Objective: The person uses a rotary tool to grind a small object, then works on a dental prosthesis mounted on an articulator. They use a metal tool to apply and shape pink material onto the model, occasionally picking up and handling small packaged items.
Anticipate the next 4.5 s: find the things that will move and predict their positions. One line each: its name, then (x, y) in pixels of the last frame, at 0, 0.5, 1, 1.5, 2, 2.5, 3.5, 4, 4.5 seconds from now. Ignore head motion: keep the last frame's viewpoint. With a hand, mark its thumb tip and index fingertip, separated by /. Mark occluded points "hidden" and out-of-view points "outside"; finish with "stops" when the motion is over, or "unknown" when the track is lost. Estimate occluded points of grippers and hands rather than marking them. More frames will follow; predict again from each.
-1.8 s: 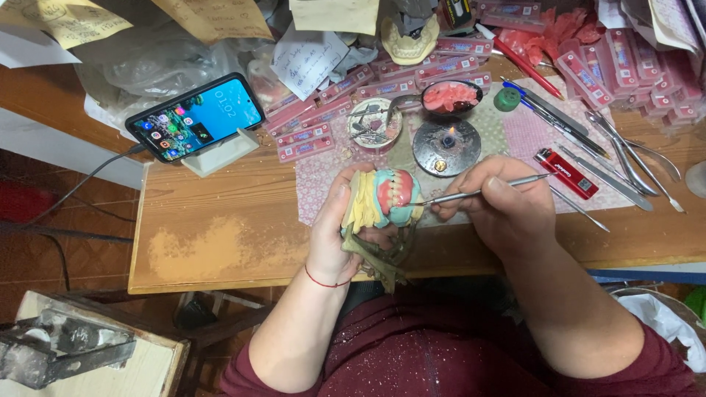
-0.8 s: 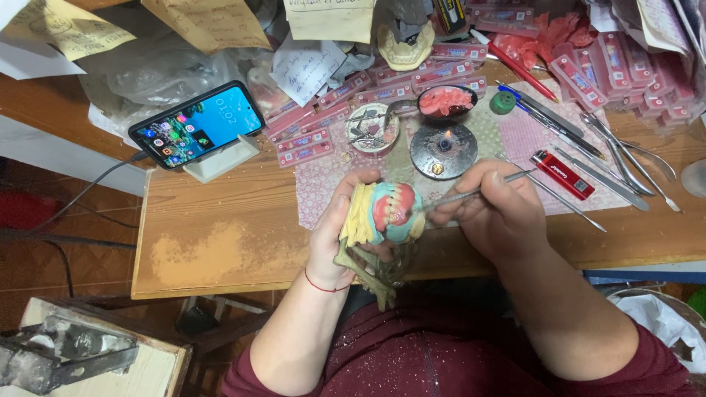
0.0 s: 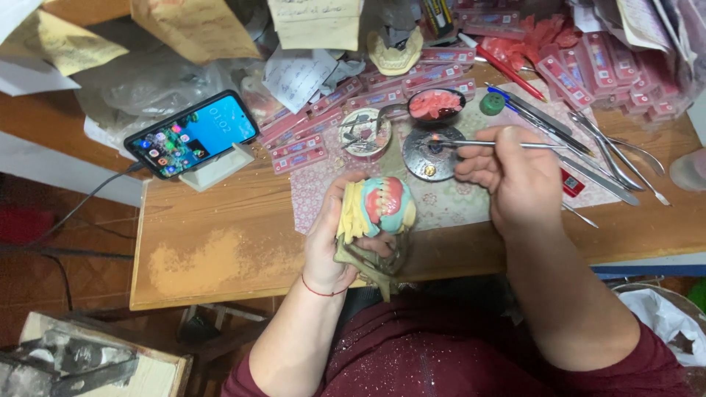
metal wax spatula: (499, 144) (503, 145) (506, 145) (502, 145) (501, 144) (500, 143) (468, 206) (470, 216) (468, 221)
left hand: (332, 196)/(362, 177) (333, 199)/(363, 174) (340, 229)/(359, 173) (341, 231)/(358, 172) (345, 233)/(359, 172) (348, 236)/(354, 170) stops
right hand: (508, 130)/(483, 137) (511, 129)/(482, 136) (513, 131)/(486, 137) (512, 129)/(486, 136) (511, 129)/(485, 136) (511, 128)/(485, 137) (474, 201)/(457, 209) (472, 211)/(452, 214) (469, 219)/(448, 221)

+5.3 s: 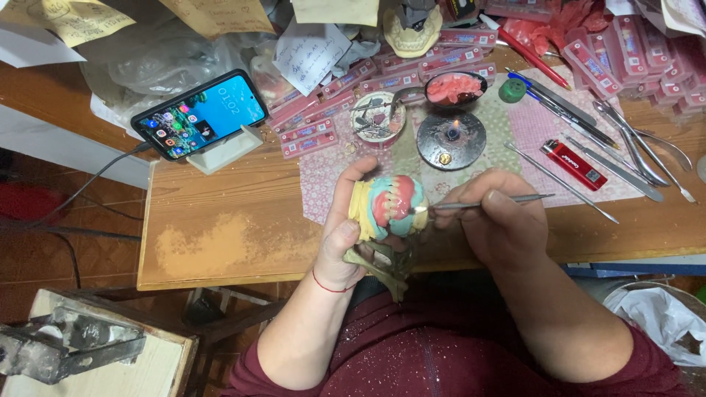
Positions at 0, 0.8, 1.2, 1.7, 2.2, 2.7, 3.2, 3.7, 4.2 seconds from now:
dental model on articulator: (387, 216) (388, 216) (390, 215) (389, 218) (389, 218) (390, 217) (393, 218) (387, 216) (372, 218)
metal wax spatula: (483, 203) (483, 209) (488, 212) (484, 199) (486, 201) (487, 201) (521, 146) (535, 131) (485, 237)
left hand: (355, 225)/(372, 160) (356, 224)/(374, 161) (356, 221)/(374, 160) (355, 225)/(375, 161) (354, 225)/(376, 161) (356, 225)/(375, 160) (364, 229)/(373, 161) (362, 231)/(363, 157) (393, 287)/(320, 178)
right hand: (494, 196)/(469, 203) (491, 208)/(467, 205) (495, 213)/(472, 211) (497, 199)/(473, 199) (499, 201)/(477, 203) (498, 203)/(476, 204) (524, 141)/(503, 135) (529, 123)/(517, 118) (430, 254)/(470, 248)

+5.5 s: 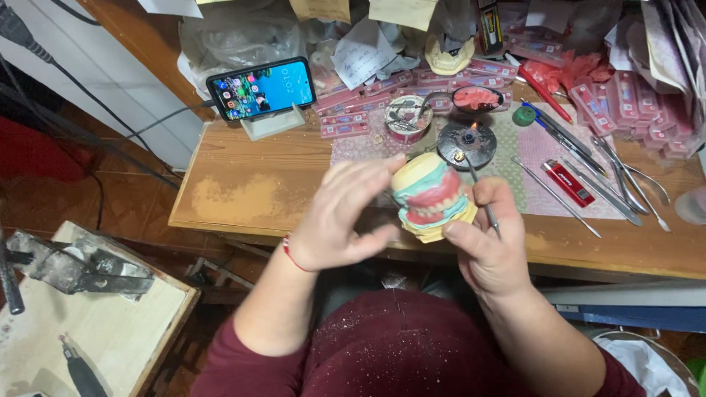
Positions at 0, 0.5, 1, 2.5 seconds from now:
dental model on articulator: (432, 198) (424, 209) (381, 188) (429, 229)
metal wax spatula: (483, 198) (472, 207) (457, 216) (488, 208)
left hand: (400, 230)/(380, 169) (394, 210)/(415, 152) (362, 164)/(336, 118) (433, 209)/(412, 167)
right hand: (451, 228)/(476, 196) (451, 231)/(463, 202) (423, 267)/(449, 222) (483, 201)/(474, 200)

